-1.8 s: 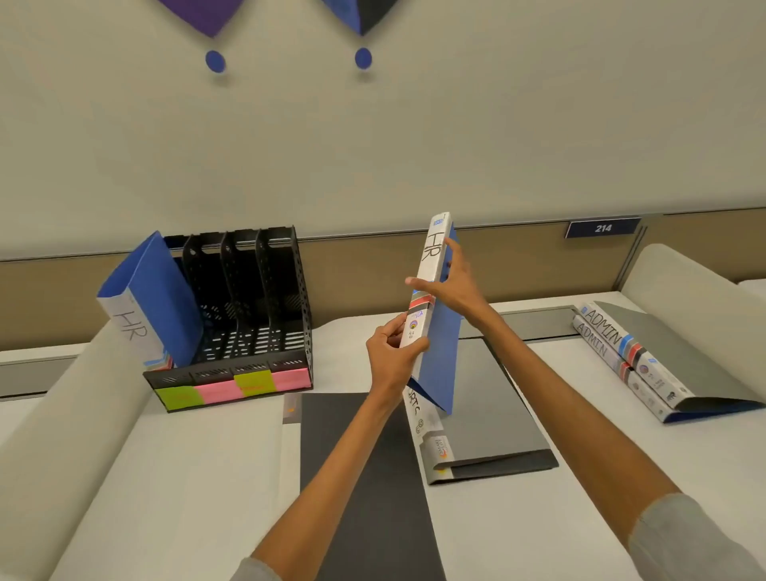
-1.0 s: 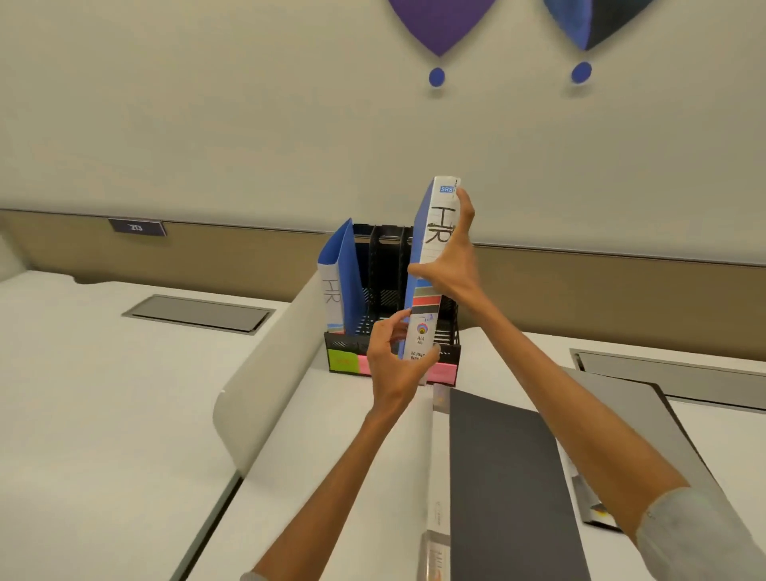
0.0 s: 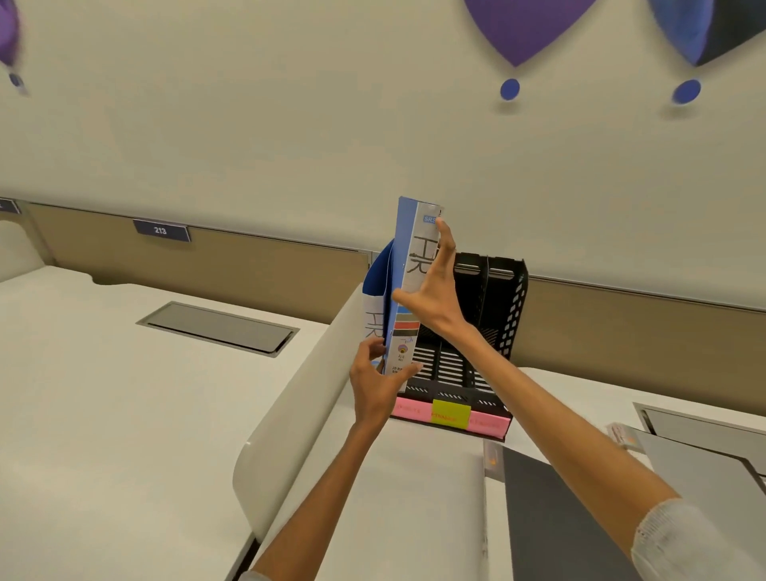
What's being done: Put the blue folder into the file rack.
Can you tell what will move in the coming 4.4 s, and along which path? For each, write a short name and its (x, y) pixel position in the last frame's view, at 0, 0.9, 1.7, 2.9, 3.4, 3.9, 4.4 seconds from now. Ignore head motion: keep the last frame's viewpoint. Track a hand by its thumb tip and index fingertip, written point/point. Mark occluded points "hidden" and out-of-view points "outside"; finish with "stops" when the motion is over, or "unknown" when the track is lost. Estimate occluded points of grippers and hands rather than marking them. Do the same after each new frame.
blue HR folder: (409, 287) (400, 284) (402, 276) (402, 273) (400, 275) (397, 275) (391, 288)
left hand: (420, 359)/(384, 338) (408, 365)/(364, 340) (405, 355)/(359, 341) (403, 352)/(366, 342) (394, 357)/(365, 337) (399, 355)/(365, 336) (402, 360)/(366, 335)
right hand: (395, 286)/(436, 220) (386, 250)/(408, 193) (390, 251)/(417, 220) (386, 243)/(412, 233) (392, 211)/(392, 208) (389, 203)/(370, 217) (376, 234)/(362, 247)

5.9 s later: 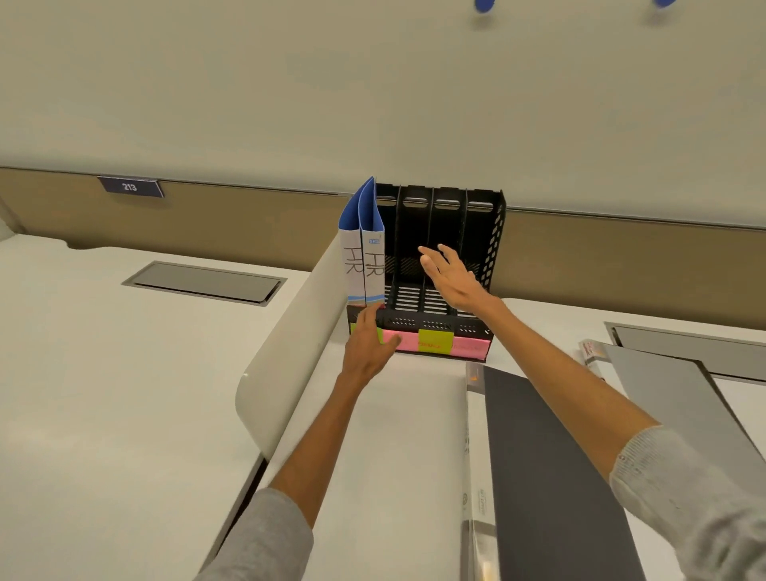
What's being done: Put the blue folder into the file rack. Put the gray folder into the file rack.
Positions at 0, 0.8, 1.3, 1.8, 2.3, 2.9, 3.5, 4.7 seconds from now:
gray SPORTS folder: (670, 401) (670, 401) (669, 423) (661, 424) (653, 417) (630, 396) (562, 340) (408, 223)
black FINANCE folder: (545, 479) (534, 491) (540, 462) stops
left hand: (400, 337)/(379, 304) (513, 421)/(470, 388) (564, 439)/(533, 413) (686, 483)/(625, 464) (663, 481)/(616, 450) (648, 404)/(640, 382) (562, 388)/(544, 354) (411, 292)/(391, 272)
right hand: (424, 257)/(422, 249) (576, 408)/(584, 398) (646, 442)/(666, 434) (707, 472)/(717, 461) (704, 469)/(710, 458) (663, 380)/(664, 373) (611, 229)/(609, 226) (407, 141)/(414, 130)

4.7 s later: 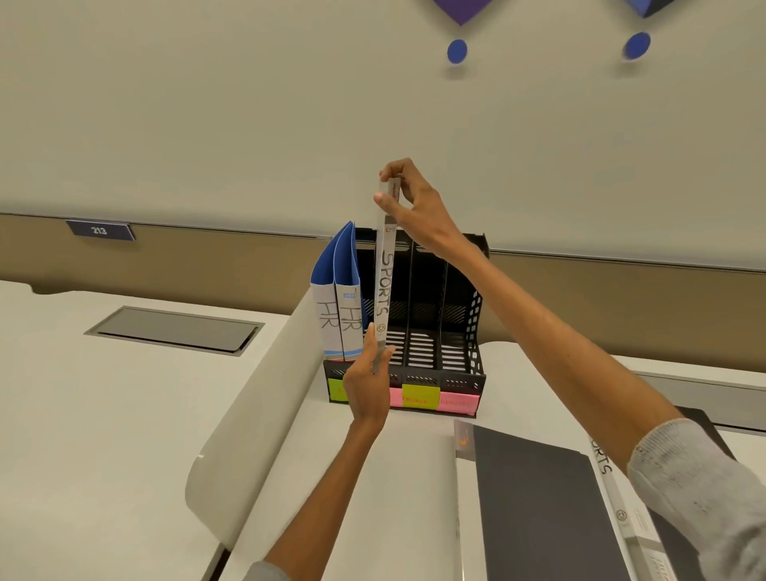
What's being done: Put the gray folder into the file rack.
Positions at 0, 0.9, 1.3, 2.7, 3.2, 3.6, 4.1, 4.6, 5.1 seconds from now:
gray SPORTS folder: (385, 273) (389, 278) (388, 291) (377, 300) stops
black SPORTS folder: (658, 509) (658, 509) (658, 509) (658, 509) (658, 509) (672, 501) (664, 501) (672, 482) (631, 412)
left hand: (389, 351)/(367, 328) (380, 365)/(378, 348) (383, 355)/(378, 352) (446, 414)/(443, 411) (596, 469)/(569, 454) (670, 521)/(624, 494) (667, 530)/(631, 513) (686, 505)/(674, 493) (648, 465)/(618, 429)
right hand: (378, 196)/(385, 184) (391, 226)/(386, 204) (385, 267)/(374, 246) (501, 366)/(503, 337) (664, 449)/(669, 427) (751, 532)/(762, 514) (755, 564)/outside (737, 531)/(743, 521) (673, 403)/(672, 387)

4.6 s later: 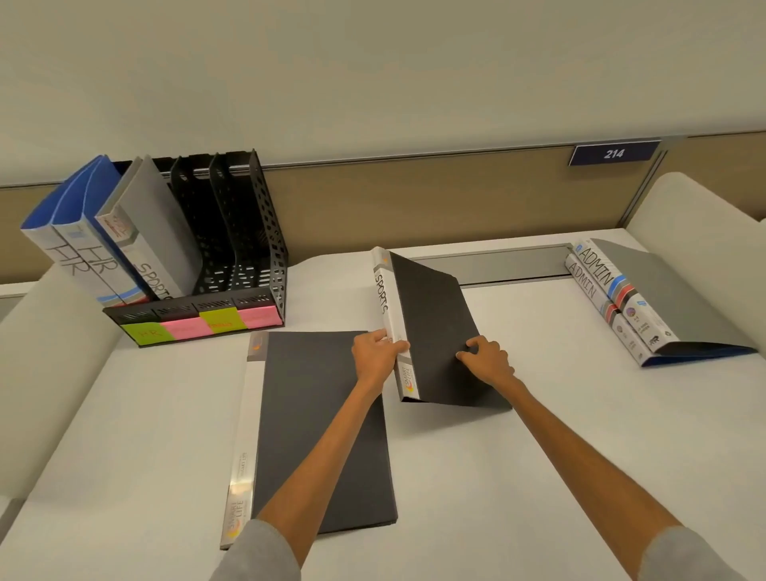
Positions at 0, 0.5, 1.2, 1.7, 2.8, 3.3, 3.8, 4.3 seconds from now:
black SPORTS folder: (433, 333) (377, 287) (259, 244) (130, 204) (133, 197) (129, 198) (134, 233) (135, 228)
left hand: (405, 344)/(400, 339) (350, 320)/(336, 299) (248, 311)/(223, 288) (160, 290)/(124, 266) (148, 287)/(142, 285) (152, 286)/(148, 291) (165, 303)/(145, 291) (167, 322)/(142, 301)
right hand: (458, 353)/(469, 346) (383, 270)/(394, 257) (185, 135)/(196, 99) outside (46, 121)/(58, 94) (33, 132)/(43, 101) (86, 209)/(94, 188) (118, 232)/(121, 193)

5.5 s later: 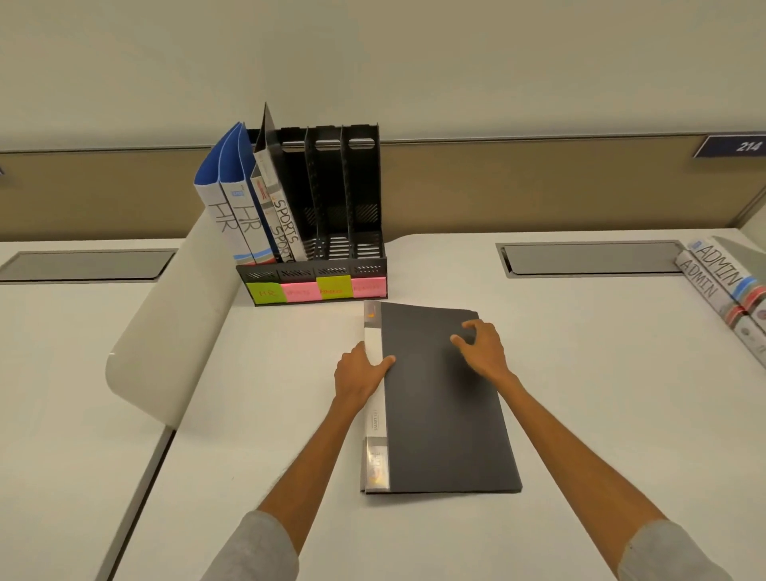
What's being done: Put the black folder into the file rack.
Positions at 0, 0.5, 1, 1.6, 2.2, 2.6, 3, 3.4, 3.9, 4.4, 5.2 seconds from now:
black FINANCE folder: (437, 395) (437, 399) (443, 389) (459, 357) (447, 314) (400, 244) (352, 189) (306, 142) (306, 150) (315, 148) (311, 133)
left hand: (393, 355)/(370, 348) (393, 360)/(365, 373) (391, 352)/(384, 349) (448, 318)/(432, 299) (473, 377)/(439, 316) (421, 333)/(386, 283) (376, 277)/(343, 237) (335, 230)/(302, 195) (318, 224)/(300, 195) (325, 239)/(320, 236) (332, 244)/(317, 232)
right hand: (454, 338)/(463, 328) (452, 363)/(468, 349) (451, 347)/(470, 337) (424, 246)/(436, 224) (428, 199)/(428, 178) (377, 128)/(380, 98) (319, 73)/(317, 26) (271, 25)/outside (282, 80)/(286, 46) (294, 85)/(303, 60) (291, 63)/(297, 35)

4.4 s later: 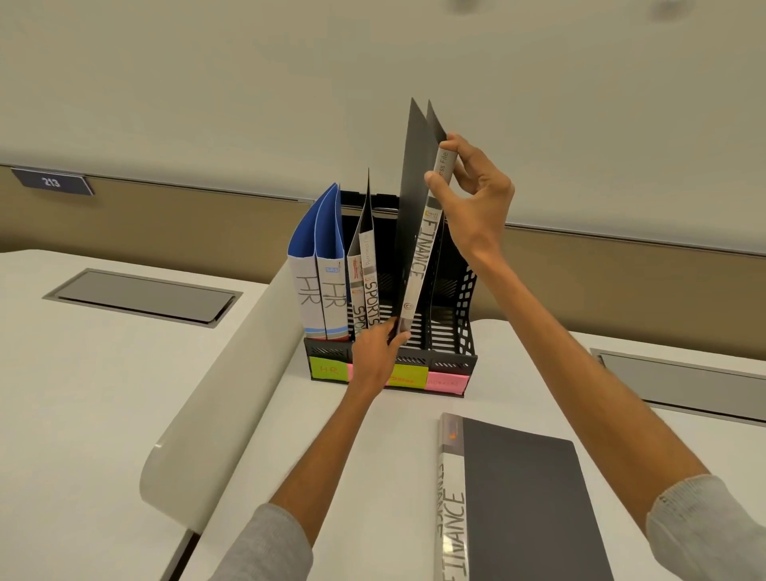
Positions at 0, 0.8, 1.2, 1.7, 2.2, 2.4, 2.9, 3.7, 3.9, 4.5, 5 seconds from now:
black FINANCE folder: (421, 230) (430, 220) (438, 229) (433, 237) (425, 238) (425, 241) (410, 266) (417, 274) stops
black FINANCE folder: (517, 503) (517, 503) (517, 503) (517, 503) (517, 503) (517, 503) (517, 503) (517, 503) (517, 503) (517, 503) (497, 526)
left hand: (409, 327)/(401, 320) (420, 339)/(403, 320) (428, 354)/(411, 329) (424, 364)/(412, 353) (419, 341)/(409, 324) (406, 340)/(398, 332) (408, 342)/(399, 334) (411, 404)/(396, 378) (420, 430)/(409, 414) (471, 506)/(430, 493) (492, 556)/(454, 518)
right hand: (432, 173)/(447, 146) (450, 156)/(465, 126) (467, 145)/(480, 105) (452, 141)/(463, 101) (441, 163)/(452, 133) (440, 161)/(458, 133) (408, 227)/(412, 210) (436, 298)/(452, 269) (459, 347)/(470, 329) (504, 484)/(515, 469) (505, 521)/(516, 494)

